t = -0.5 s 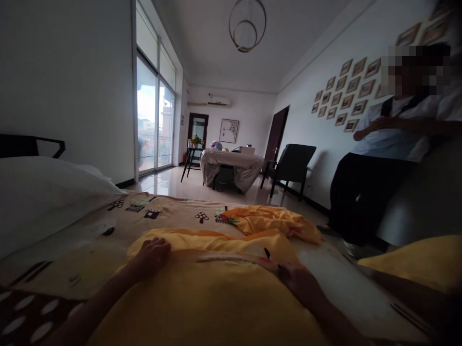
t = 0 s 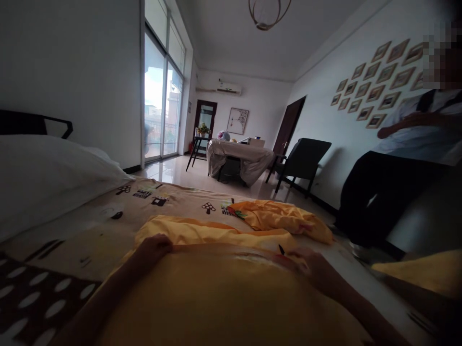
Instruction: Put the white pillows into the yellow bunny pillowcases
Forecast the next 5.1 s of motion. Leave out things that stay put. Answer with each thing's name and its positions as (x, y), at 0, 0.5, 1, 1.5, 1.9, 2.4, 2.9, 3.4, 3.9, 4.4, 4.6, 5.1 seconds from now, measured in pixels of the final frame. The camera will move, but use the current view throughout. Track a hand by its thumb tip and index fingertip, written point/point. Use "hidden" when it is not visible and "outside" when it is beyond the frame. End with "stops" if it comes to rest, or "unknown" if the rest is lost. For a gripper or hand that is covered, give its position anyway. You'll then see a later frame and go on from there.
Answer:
yellow bunny pillowcase: (220, 288) (205, 296) (197, 290) (197, 291) (195, 296) (196, 294) (204, 298) (217, 291) (227, 294) stops
left hand: (173, 246)/(172, 251) (162, 254)/(165, 259) (162, 246)/(164, 254) (165, 241)/(169, 243) (165, 239)/(163, 247) (162, 237)/(161, 244) (161, 238)/(159, 246) (163, 240)/(163, 240) (226, 252)/(229, 254) (231, 253)/(229, 254) (232, 251)/(230, 253) (227, 253)/(229, 254)
right hand: (288, 259)/(285, 261) (178, 265)/(174, 263) (173, 253)/(172, 257) (171, 243)/(171, 246) (171, 243)/(171, 243) (203, 245)/(202, 248) (233, 250)/(232, 255) (247, 254)/(245, 258) (233, 248)/(232, 254) (245, 258)/(241, 259) (240, 260)/(234, 253) (245, 267)/(240, 266)

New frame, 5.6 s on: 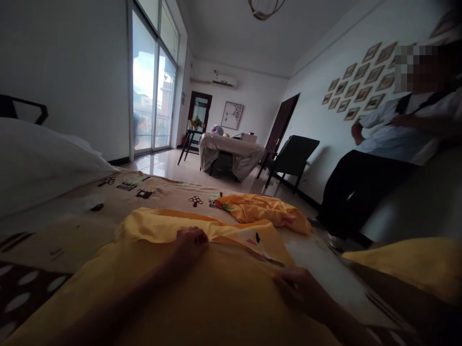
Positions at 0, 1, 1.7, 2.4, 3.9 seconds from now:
left hand: (204, 243)/(207, 244) (204, 244)/(207, 245) (203, 245)/(204, 252) (202, 244)/(202, 252) (268, 281)/(269, 268)
right hand: (272, 272)/(282, 289) (225, 244)/(222, 245) (210, 243)/(216, 249) (245, 247)/(250, 255) (281, 260)/(284, 266)

